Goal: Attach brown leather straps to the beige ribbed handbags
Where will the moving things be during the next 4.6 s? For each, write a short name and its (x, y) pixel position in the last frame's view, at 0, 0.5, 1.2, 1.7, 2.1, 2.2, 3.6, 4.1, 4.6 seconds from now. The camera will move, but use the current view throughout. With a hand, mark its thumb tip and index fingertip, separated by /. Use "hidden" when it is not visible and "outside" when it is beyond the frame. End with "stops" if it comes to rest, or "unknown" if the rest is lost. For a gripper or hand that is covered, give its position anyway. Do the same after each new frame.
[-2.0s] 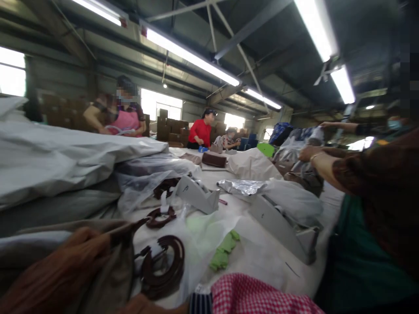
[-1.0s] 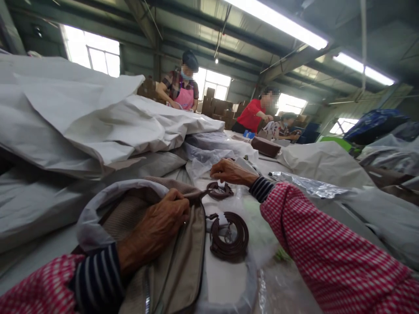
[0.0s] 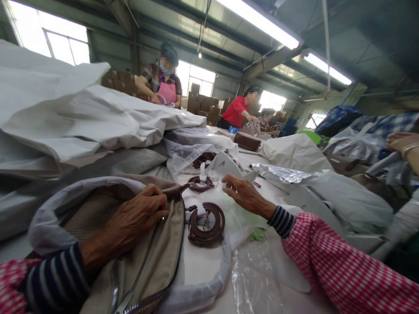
beige ribbed handbag: (134, 244) (136, 252) (135, 250) (142, 253) (144, 254) (144, 254) (141, 255) (136, 263) (135, 266)
coiled brown leather strap: (206, 223) (206, 223) (206, 223) (206, 223) (206, 223) (206, 223) (210, 232) (202, 239) (202, 241)
left hand: (167, 207)/(162, 216) (167, 209)/(161, 216) (167, 210)/(163, 215) (165, 209)/(164, 214) (163, 210)/(163, 214) (163, 210)/(163, 214) (160, 205)/(161, 209) (157, 205)/(156, 210) (157, 204)/(156, 210)
right hand: (224, 192)/(222, 188) (220, 204)/(223, 208) (236, 234)/(236, 233) (219, 211)/(227, 220) (199, 194)/(197, 199) (199, 192)/(196, 198) (192, 209)/(196, 214) (178, 214)/(184, 218) (179, 215)/(183, 219)

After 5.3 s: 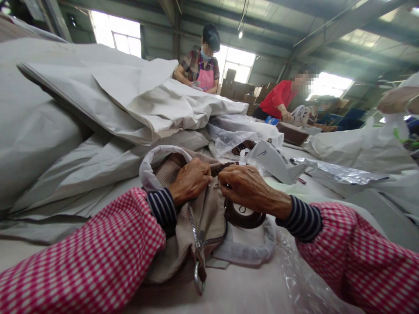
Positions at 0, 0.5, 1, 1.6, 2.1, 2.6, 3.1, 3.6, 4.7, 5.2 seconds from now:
beige ribbed handbag: (194, 218) (193, 216) (198, 213) (197, 202) (195, 182) (199, 209) (198, 191) (198, 194) (198, 213) (199, 212)
coiled brown leather strap: (245, 211) (242, 205) (244, 205) (245, 210) (253, 205) (242, 206) (246, 207) (247, 206) (242, 207) (243, 211)
left hand: (208, 177)/(208, 181) (205, 185)/(210, 184) (217, 176)/(216, 174) (223, 174)/(218, 171) (222, 184)/(218, 188) (227, 181)/(223, 185) (223, 180)/(216, 188) (227, 179)/(218, 186) stops
right hand: (224, 186)/(226, 189) (220, 187)/(220, 189) (226, 182)/(222, 186) (220, 176)/(221, 177) (231, 174)/(225, 171) (237, 162)/(233, 163) (232, 168)/(227, 172) (232, 170)/(229, 174) (225, 171)/(225, 178) (225, 173)/(225, 179)

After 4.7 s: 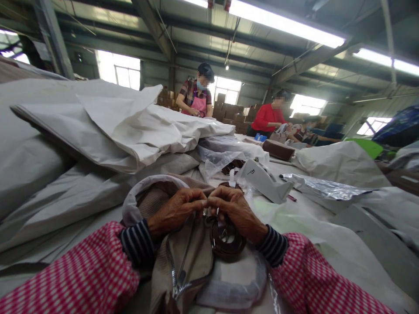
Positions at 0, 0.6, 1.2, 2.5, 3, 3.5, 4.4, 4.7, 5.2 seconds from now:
beige ribbed handbag: (180, 249) (182, 247) (184, 240) hidden hidden (169, 211) (158, 239) (156, 231) (154, 241)
coiled brown leather strap: (227, 237) (228, 241) (233, 238) hidden hidden hidden (215, 207) (215, 203) (199, 227)
left hand: (211, 202)/(205, 213) (210, 204)/(205, 212) (177, 209)/(187, 194) unknown
right hand: (209, 198)/(210, 204) (209, 199)/(211, 205) (243, 257)/(242, 247) unknown

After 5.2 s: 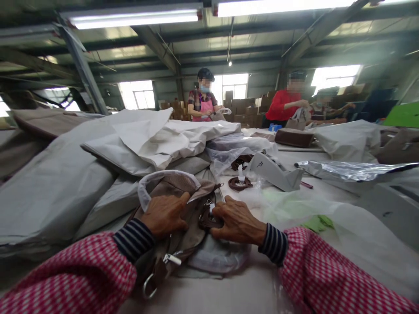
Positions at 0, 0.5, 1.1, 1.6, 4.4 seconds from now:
beige ribbed handbag: (177, 227) (178, 222) (181, 216) (180, 219) (282, 81)
right hand: (211, 232)/(219, 224) (213, 233)/(218, 224) (191, 211)/(199, 204) (191, 226)/(186, 218) (268, 118)/(272, 118)

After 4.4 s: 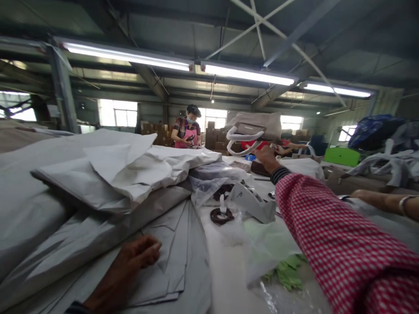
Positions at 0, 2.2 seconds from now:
folded white paper pad: (85, 188) outside
left hand: (161, 240)/(156, 252) outside
right hand: (245, 156)/(249, 155) outside

